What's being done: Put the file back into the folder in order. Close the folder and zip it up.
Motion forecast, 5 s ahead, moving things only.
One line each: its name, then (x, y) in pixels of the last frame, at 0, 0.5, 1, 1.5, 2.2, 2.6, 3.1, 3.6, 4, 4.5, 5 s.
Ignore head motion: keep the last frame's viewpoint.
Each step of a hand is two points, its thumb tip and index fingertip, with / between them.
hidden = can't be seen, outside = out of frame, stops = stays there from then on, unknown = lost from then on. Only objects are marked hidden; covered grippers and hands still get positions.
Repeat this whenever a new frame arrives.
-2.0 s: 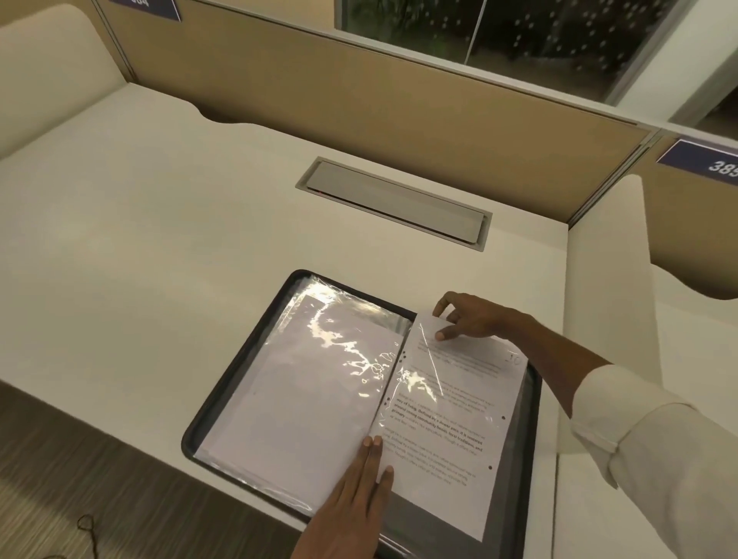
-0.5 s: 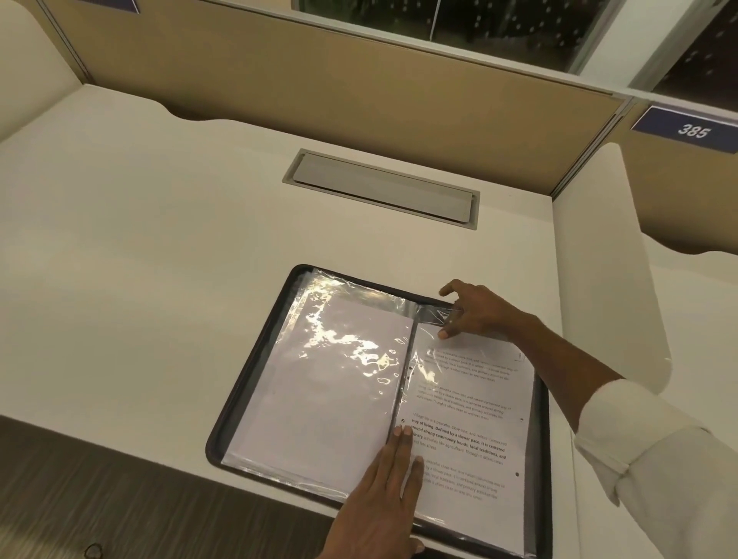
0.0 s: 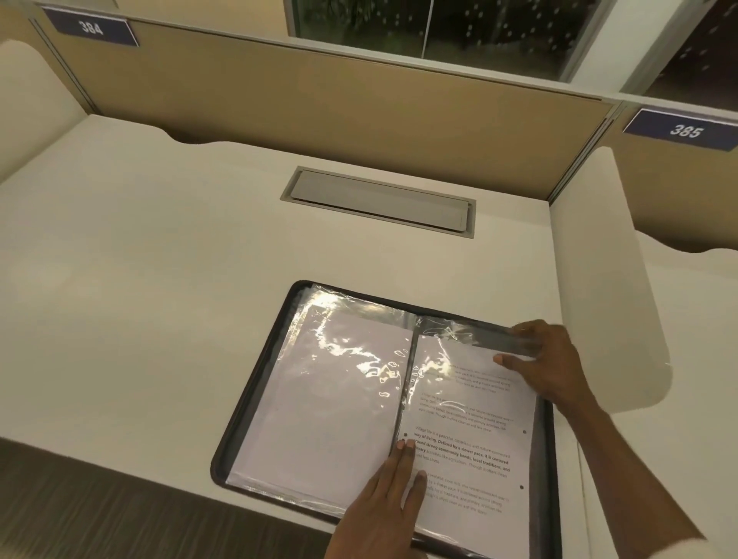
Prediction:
navy zip folder with plastic sleeves: (398, 421) (398, 421) (398, 421) (399, 417) (396, 420) (387, 420) (386, 413) (386, 412) (383, 413) (386, 420) (382, 408)
left hand: (421, 509)/(412, 481) (442, 503)/(427, 454) (345, 405)/(333, 409) (314, 392)/(255, 384) (330, 391)/(331, 376) (496, 460)/(484, 418) (518, 531)/(498, 441) (485, 528)/(494, 447) (360, 396)/(335, 369) (284, 370)/(243, 390) (270, 355)/(256, 350)
right hand: (493, 360)/(510, 336) (510, 414)/(553, 378) (510, 443)/(509, 412) (430, 418)/(433, 390) (352, 409)/(369, 385) (465, 403)/(453, 386) (512, 460)/(523, 424) (496, 472)/(514, 429) (503, 456)/(522, 431) (502, 454)/(530, 430) (504, 448)/(534, 422)

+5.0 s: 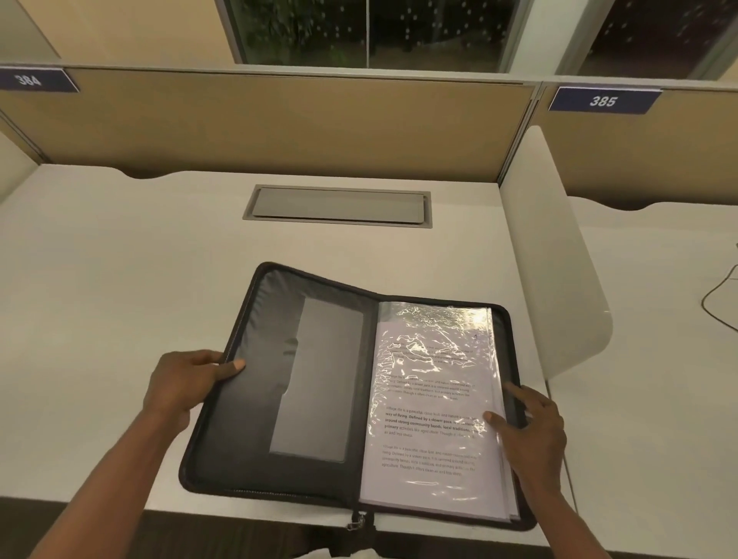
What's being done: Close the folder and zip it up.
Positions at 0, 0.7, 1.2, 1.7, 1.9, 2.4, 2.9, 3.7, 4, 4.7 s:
navy zip folder with plastic sleeves: (367, 401) (401, 365) (417, 373) (373, 350) (366, 339) stops
left hand: (247, 367)/(233, 365) (409, 338)/(392, 315) (425, 420)/(409, 363) (366, 398)/(364, 345) (356, 388)/(355, 336) (346, 374)/(350, 332) (304, 397)/(306, 366) (270, 438)/(266, 436) (268, 432)/(262, 431) (279, 422)/(271, 403)
right hand: (483, 416)/(507, 387) (479, 363)/(467, 374) (465, 384)/(479, 365) (417, 361)/(435, 334) (409, 347)/(427, 321) (364, 391)/(369, 397) (273, 441)/(296, 440) (286, 446)/(293, 447) (305, 440)/(314, 445) (363, 437)/(370, 446)

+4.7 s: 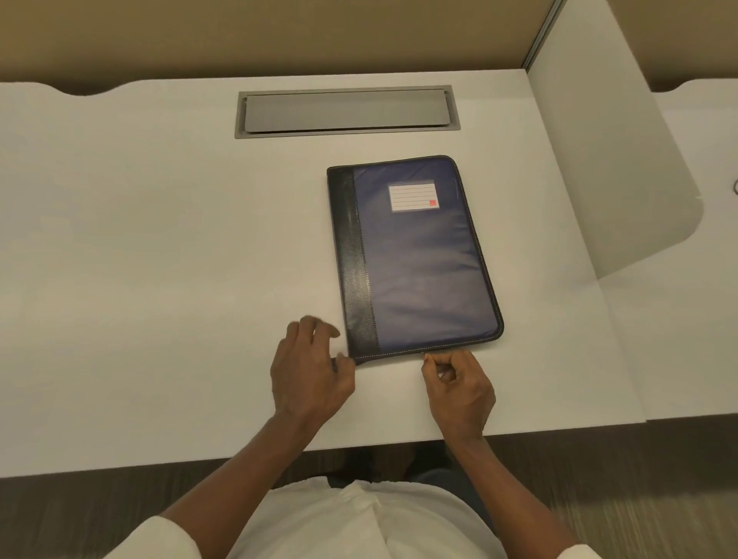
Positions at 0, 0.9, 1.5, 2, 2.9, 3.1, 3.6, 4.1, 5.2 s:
left hand: (346, 356)/(333, 338) (401, 355)/(399, 302) (445, 353)/(443, 295) (443, 352)/(443, 297) (443, 351)/(443, 296) (443, 351)/(444, 296) (443, 351)/(443, 296) (444, 352)/(444, 296) (437, 345)/(438, 302)
right hand: (431, 358)/(440, 365) (474, 351)/(479, 358) (487, 349)/(493, 353) (502, 341)/(509, 339) (505, 330)/(511, 327) (506, 327)/(511, 325) (505, 319)/(509, 319) (508, 313)/(510, 314) (507, 301)/(510, 305)

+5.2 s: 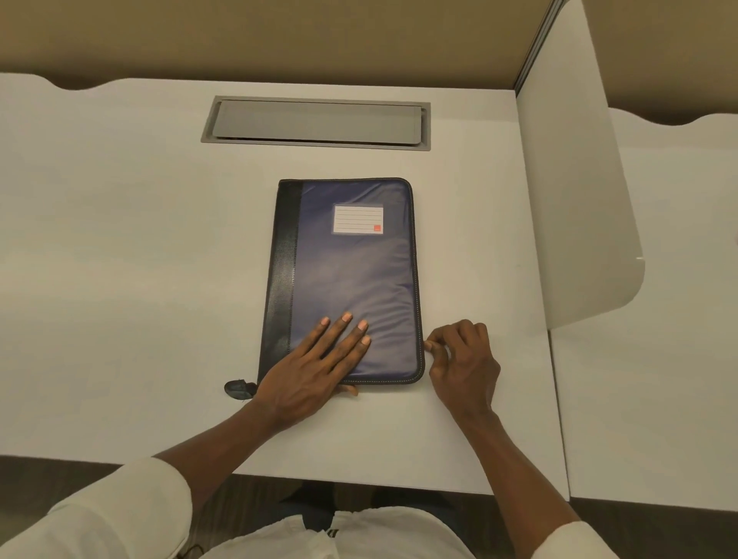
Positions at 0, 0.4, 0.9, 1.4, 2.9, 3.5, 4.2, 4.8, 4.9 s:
left hand: (353, 380)/(361, 334) (385, 359)/(368, 329) (432, 228)/(384, 179) (419, 211)/(391, 175) (417, 209)/(394, 181) (415, 213)/(392, 190) (421, 216)/(394, 185) (418, 207)/(395, 184) (417, 206)/(394, 184)
right hand: (438, 343)/(437, 347) (437, 345)/(436, 347) (439, 342)/(437, 347) (445, 338)/(442, 347) (437, 291)/(436, 297) (432, 305)/(428, 313) (427, 286)/(430, 295) (427, 238)/(429, 245) (426, 233)/(428, 239)

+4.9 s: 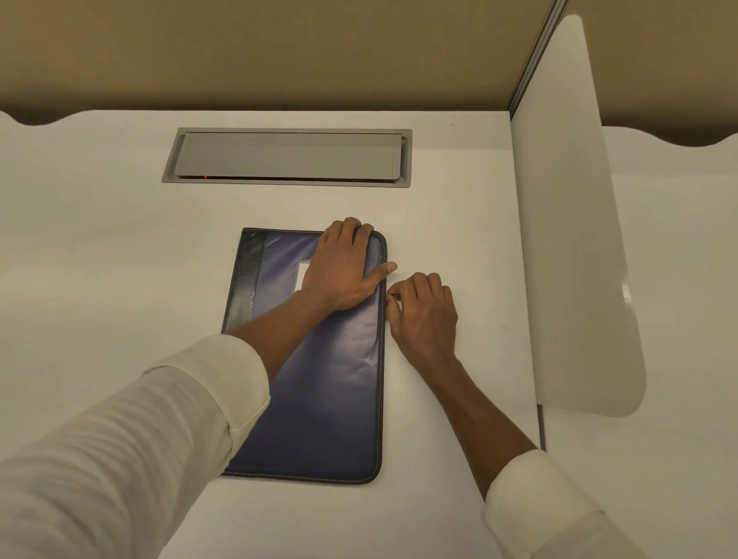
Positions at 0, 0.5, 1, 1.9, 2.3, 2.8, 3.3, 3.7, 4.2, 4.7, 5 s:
navy zip folder with plastic sleeves: (304, 352) (304, 353) (305, 353) (307, 352) (307, 352) (301, 356) (288, 360) (289, 358) (292, 355) (289, 355) (298, 352)
left hand: (390, 260)/(367, 231) (385, 256)/(365, 230) (384, 251)/(365, 231) (392, 308)/(358, 250) (387, 282)/(333, 243) (361, 283)/(272, 243) (318, 286)/(247, 250) (323, 291)/(253, 250) (324, 288)/(251, 251) (395, 301)/(344, 235) (392, 295)/(368, 245)
right hand: (400, 290)/(403, 294) (399, 292)/(400, 297) (399, 255)/(405, 259) (399, 244)/(402, 245) (393, 240)/(398, 239) (397, 254)/(402, 255) (404, 265)/(406, 268) (405, 264)/(407, 268) (400, 254)/(397, 253) (398, 261)/(402, 259) (400, 259)/(402, 258)

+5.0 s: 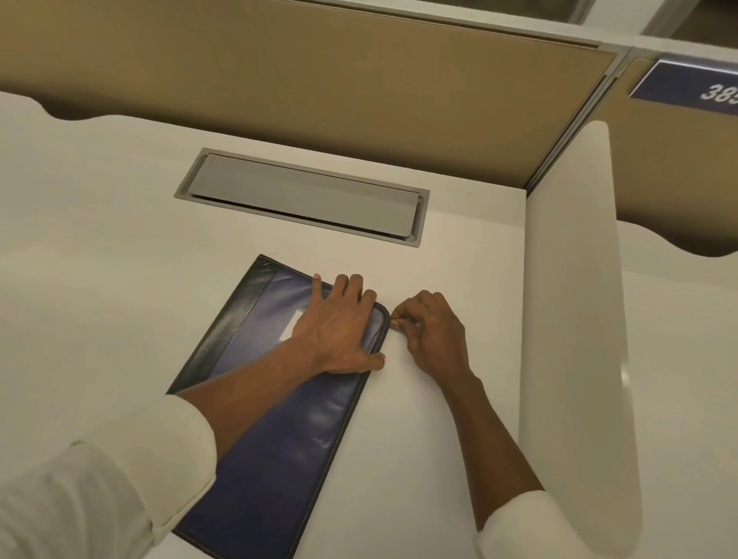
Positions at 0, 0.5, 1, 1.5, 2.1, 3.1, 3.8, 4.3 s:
left hand: (384, 358)/(367, 299) (384, 358)/(366, 303) (384, 358)/(366, 305) (387, 352)/(351, 288) (387, 351)/(354, 289) (330, 335)/(257, 284) stops
right hand: (397, 318)/(400, 319) (409, 328)/(404, 319) (402, 312)/(399, 313) (402, 319)/(398, 319) (378, 288)/(375, 288) (352, 283)/(350, 283) (306, 264)/(305, 263) (286, 256)/(284, 255)

